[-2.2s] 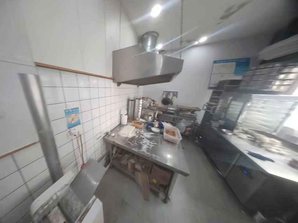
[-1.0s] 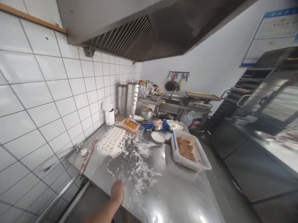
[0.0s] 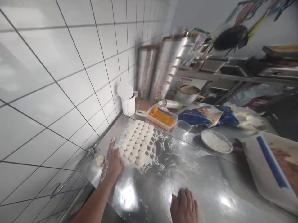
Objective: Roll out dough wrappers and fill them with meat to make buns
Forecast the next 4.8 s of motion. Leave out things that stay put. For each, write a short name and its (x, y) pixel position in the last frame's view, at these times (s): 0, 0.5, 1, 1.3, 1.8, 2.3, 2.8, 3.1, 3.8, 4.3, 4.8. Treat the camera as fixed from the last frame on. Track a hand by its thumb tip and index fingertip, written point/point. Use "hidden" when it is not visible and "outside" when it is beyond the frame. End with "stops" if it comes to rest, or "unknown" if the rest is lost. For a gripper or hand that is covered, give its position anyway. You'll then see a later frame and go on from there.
thin metal spatula: (103, 172) (115, 173) stops
white dough piece: hidden hidden (162, 167) (161, 172) (159, 180) (188, 182) stops
white dough piece: hidden hidden hidden hidden hidden (138, 155) (128, 169) (127, 188) (143, 192) (178, 187) (178, 187)
white dough piece: hidden hidden hidden hidden hidden hidden (134, 161) (134, 161) (134, 161) (133, 174) (152, 185)
left hand: (120, 160)/(119, 149) (142, 183)/(141, 176) (165, 170)/(166, 163) (162, 183)/(166, 171) (164, 169)/(164, 166) (145, 160)/(144, 152) (131, 171)/(131, 166) (129, 190)/(133, 182) (139, 186)/(138, 184) (134, 176)/(135, 170) (145, 182)/(143, 168)
right hand: (176, 201)/(181, 191) (177, 199)/(183, 190) (179, 201)/(186, 191) (181, 202)/(187, 193) (181, 203)/(188, 194) (183, 204)/(188, 193) (180, 201)/(186, 192) stops

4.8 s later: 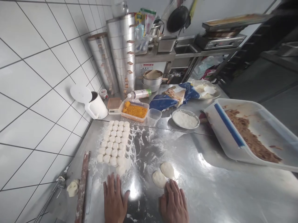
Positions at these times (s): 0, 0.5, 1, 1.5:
white dough piece: (133, 191) (158, 197) stops
white dough piece: (121, 170) (122, 172) (116, 186) (120, 193)
left hand: (126, 191)/(120, 176) (127, 177)/(123, 174) (118, 189)/(118, 181) (122, 191)/(121, 182)

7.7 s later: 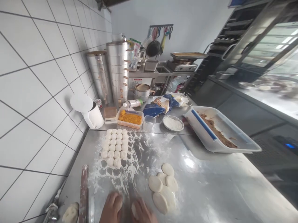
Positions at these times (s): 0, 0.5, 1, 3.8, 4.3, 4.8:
white dough piece: (119, 202) (126, 209) (135, 218) hidden hidden hidden
white dough piece: (136, 210) (146, 213) (158, 217) hidden hidden hidden
left hand: (115, 209)/(122, 198) (124, 205)/(124, 189) (124, 205)/(124, 199) unknown
right hand: (137, 213)/(133, 204) (133, 214)/(133, 197) (166, 201)/(163, 192) unknown

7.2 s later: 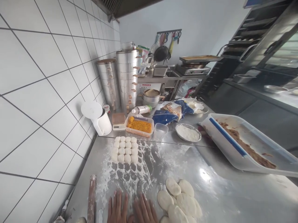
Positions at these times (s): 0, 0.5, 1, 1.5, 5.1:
white dough piece: hidden (119, 222) outside hidden hidden
left hand: (127, 210)/(127, 194) (115, 221)/(116, 217) (130, 215)/(129, 214) (123, 170)/(120, 160) unknown

